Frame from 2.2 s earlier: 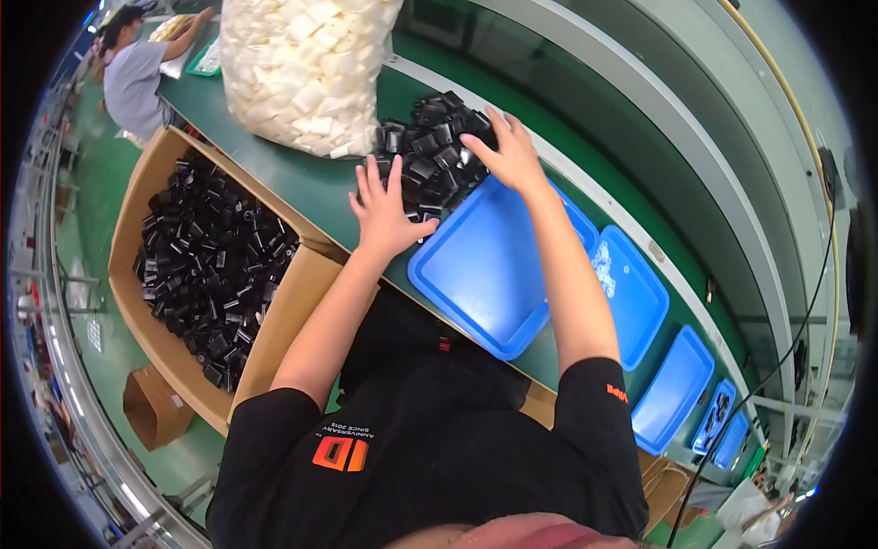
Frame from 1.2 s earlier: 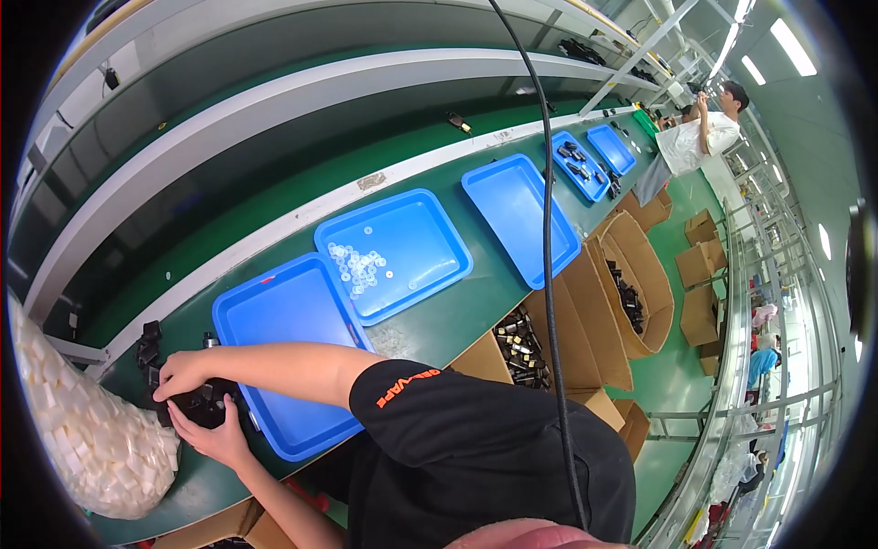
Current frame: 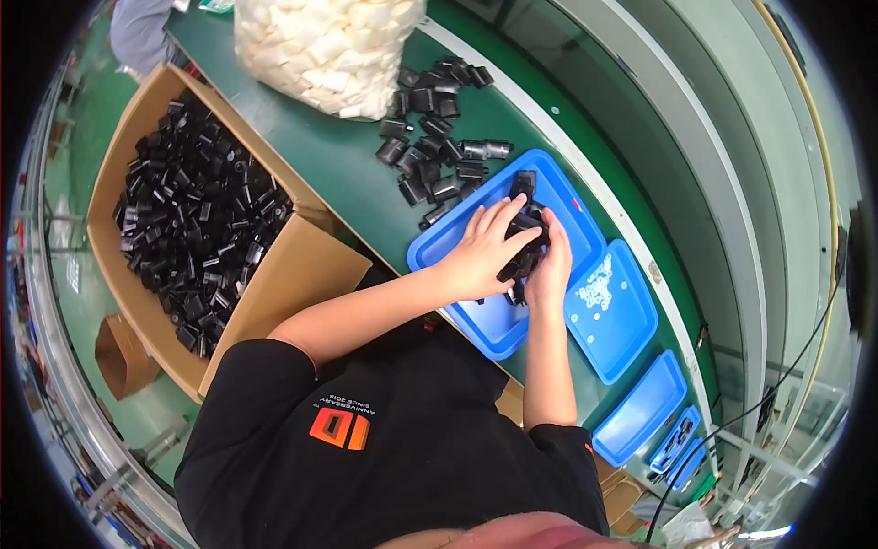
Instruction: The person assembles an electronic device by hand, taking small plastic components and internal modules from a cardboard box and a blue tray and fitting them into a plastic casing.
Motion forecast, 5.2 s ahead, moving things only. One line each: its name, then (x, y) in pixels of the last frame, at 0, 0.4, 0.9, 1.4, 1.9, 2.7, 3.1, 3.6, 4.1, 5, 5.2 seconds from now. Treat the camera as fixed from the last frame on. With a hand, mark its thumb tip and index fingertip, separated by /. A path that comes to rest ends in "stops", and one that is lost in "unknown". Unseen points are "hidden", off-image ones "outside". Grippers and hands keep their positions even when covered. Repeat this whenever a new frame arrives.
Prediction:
handful of black plastic casings: (525, 244) (494, 245) (494, 245) (494, 245) hidden hidden hidden hidden hidden hidden hidden
handful of black plastic casings: (431, 113) (431, 113) (428, 131) (427, 116) (528, 229) (519, 227) (519, 227) hidden hidden hidden hidden
handful of black plastic casings: hidden hidden hidden hidden (457, 167) (457, 167) (457, 167) (451, 160) (435, 148) (526, 197) (539, 239)
left hand: (512, 276)/(537, 233) (434, 186)/(411, 129) (443, 168)/(412, 104) (430, 132)/(427, 96) (520, 249)/(537, 218) (426, 149)/(432, 116) (446, 104)/(444, 79) (434, 190)/(445, 129) (454, 182)/(449, 132) (504, 183)/(526, 165) (516, 241)/(540, 217)
right hand: (556, 224)/(544, 208) (475, 70)/(493, 50) (422, 112)/(428, 101) (435, 90)/(423, 88) (548, 218)/(542, 204) (611, 164)/(608, 157) (636, 271)/(639, 266) (455, 116)/(470, 93) (444, 123)/(456, 110) (540, 152)/(532, 138) (564, 221)/(556, 204)

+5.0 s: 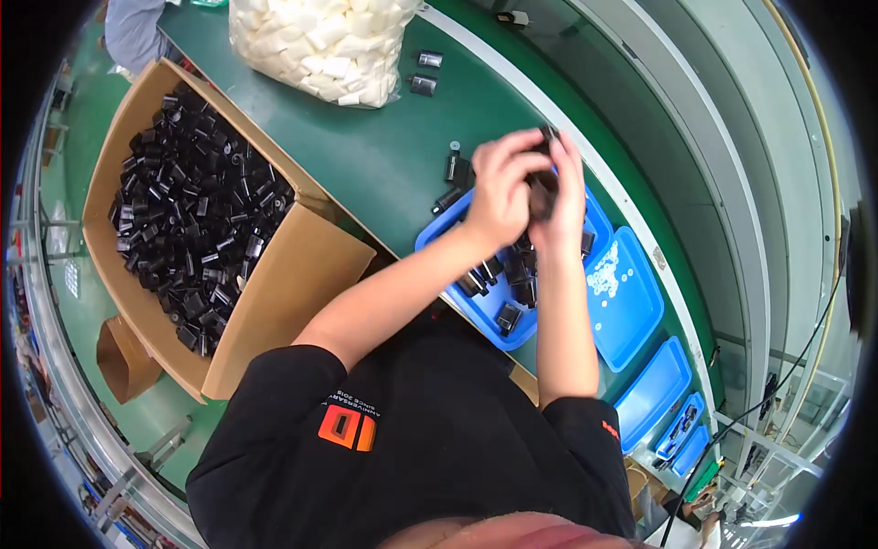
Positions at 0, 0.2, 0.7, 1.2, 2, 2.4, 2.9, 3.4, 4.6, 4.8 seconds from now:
blue plastic tray: (513, 255) (513, 255) (513, 255) (513, 255) (513, 255) (513, 255) (508, 229) (504, 170) (460, 132) (461, 131)
handful of black plastic casings: (542, 185) (552, 228) hidden hidden hidden hidden hidden hidden hidden hidden
left hand: (517, 171)/(539, 152) (528, 229)/(552, 206) (440, 209)/(468, 164) (461, 226)/(470, 188) (442, 223)/(447, 207) (448, 142)/(448, 139) (476, 136)/(479, 129) (579, 251)/(600, 251) (504, 224)/(512, 203) (485, 264)/(508, 241)
right hand: (554, 139)/(544, 125) (576, 210)/(567, 193) (477, 172)/(484, 153) (509, 196)/(523, 173) (437, 86)/(440, 66) (507, 262)/(525, 236) (495, 317)/(514, 289) (535, 300)/(537, 289) (604, 337)/(614, 331) (610, 328)/(616, 321)

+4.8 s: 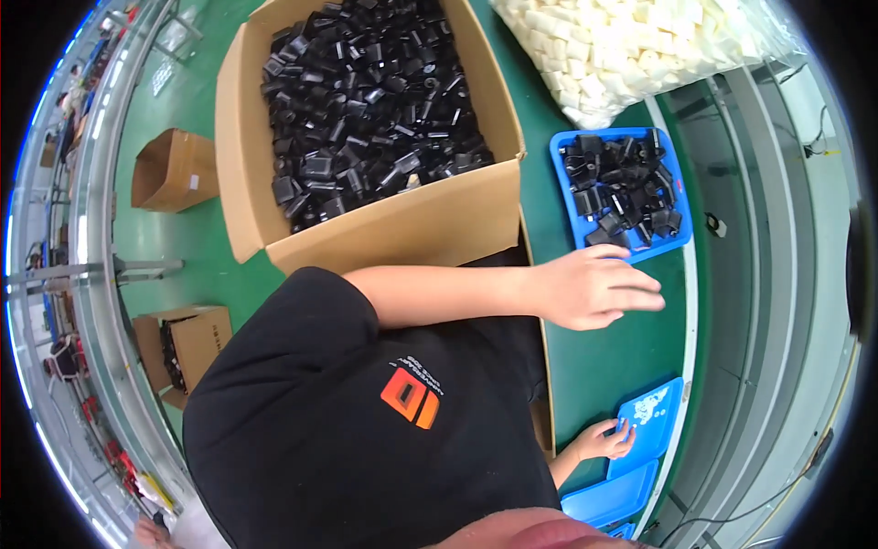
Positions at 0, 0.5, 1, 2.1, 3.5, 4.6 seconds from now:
dark translucent plastic casing: hidden hidden hidden (635, 175) (653, 230) (656, 234)
white and black internal module: (715, 224) (715, 224) hidden (717, 270) (654, 248) (654, 246)
left hand: (610, 308)/(642, 301) (343, 126)/(344, 108) (352, 132)/(352, 111) (624, 159)/(653, 169) (652, 242)/(667, 222) (652, 245)/(668, 228)
right hand: (619, 423)/(627, 419) (686, 332)/(686, 328) (716, 247)/(712, 258) (721, 291)/(734, 283) (669, 261)/(683, 251) (669, 260)/(683, 247)

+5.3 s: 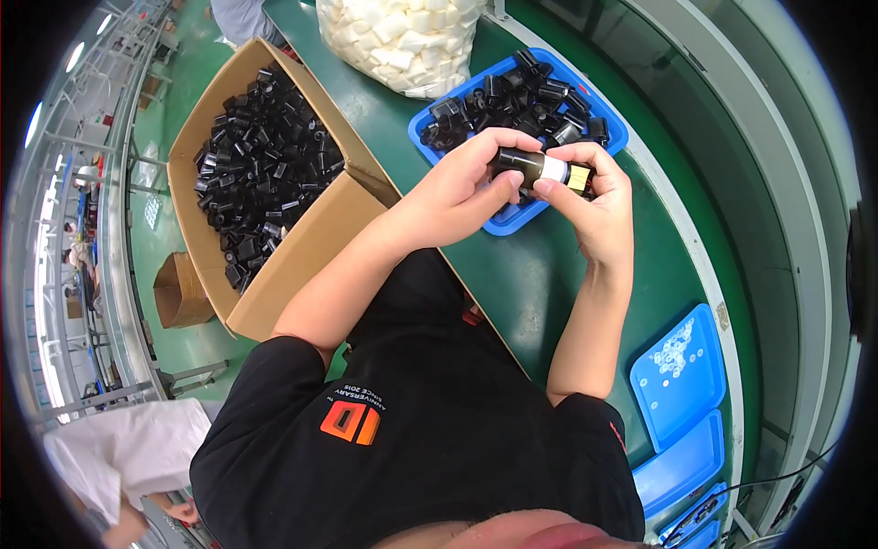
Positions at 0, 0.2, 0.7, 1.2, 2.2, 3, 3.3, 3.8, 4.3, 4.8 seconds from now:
dark translucent plastic casing: (519, 166) (533, 165) (583, 211) (589, 218) (592, 221) (585, 212) (548, 182) (572, 178) (569, 182) (697, 172)
white and black internal module: (565, 174) (570, 168) hidden hidden hidden hidden hidden (548, 138) (555, 146) hidden
left hand: (518, 180)/(533, 143) (538, 199)/(551, 135) (580, 232)/(611, 177) (588, 241)/(622, 187) (593, 238)/(625, 190) (584, 234)/(609, 185) (546, 198)/(587, 133) (566, 227)/(552, 99) (574, 226)/(555, 115) (255, 167)/(250, 150)
right hand: (541, 180)/(552, 156) (571, 167)/(569, 145) (593, 192)/(571, 172) (602, 197)/(577, 177) (607, 202)/(589, 179) (613, 204)/(585, 149) (554, 203)/(565, 130) (593, 209)/(562, 131) (561, 208)/(563, 140) (692, 178)/(698, 160)

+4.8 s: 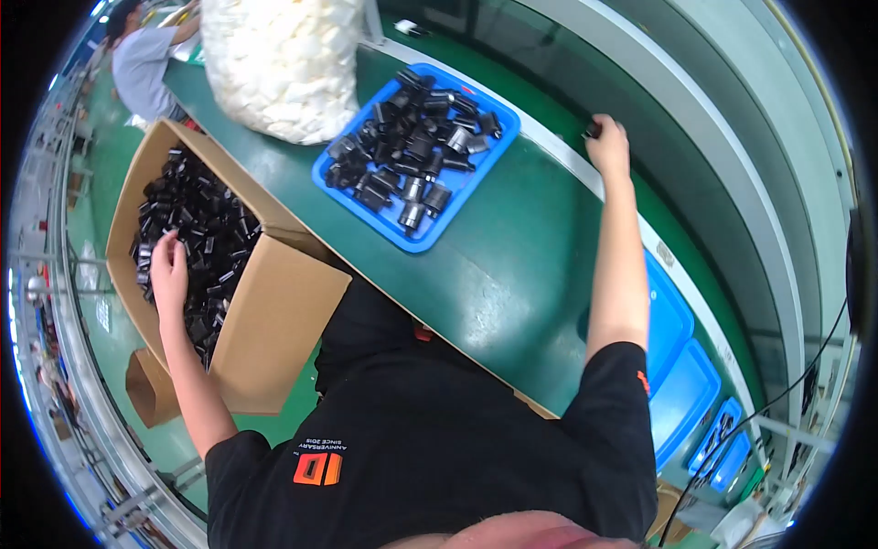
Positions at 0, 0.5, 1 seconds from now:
dark translucent plastic casing: (593, 130) (601, 146) hidden
white and black internal module: (410, 27) (410, 27) (426, 36)
left hand: (184, 249)/(176, 234) (213, 299)/(204, 282) (202, 274)/(192, 267)
right hand: (591, 137)/(592, 118) (480, 65)/(487, 44) (432, 45)/(430, 32)

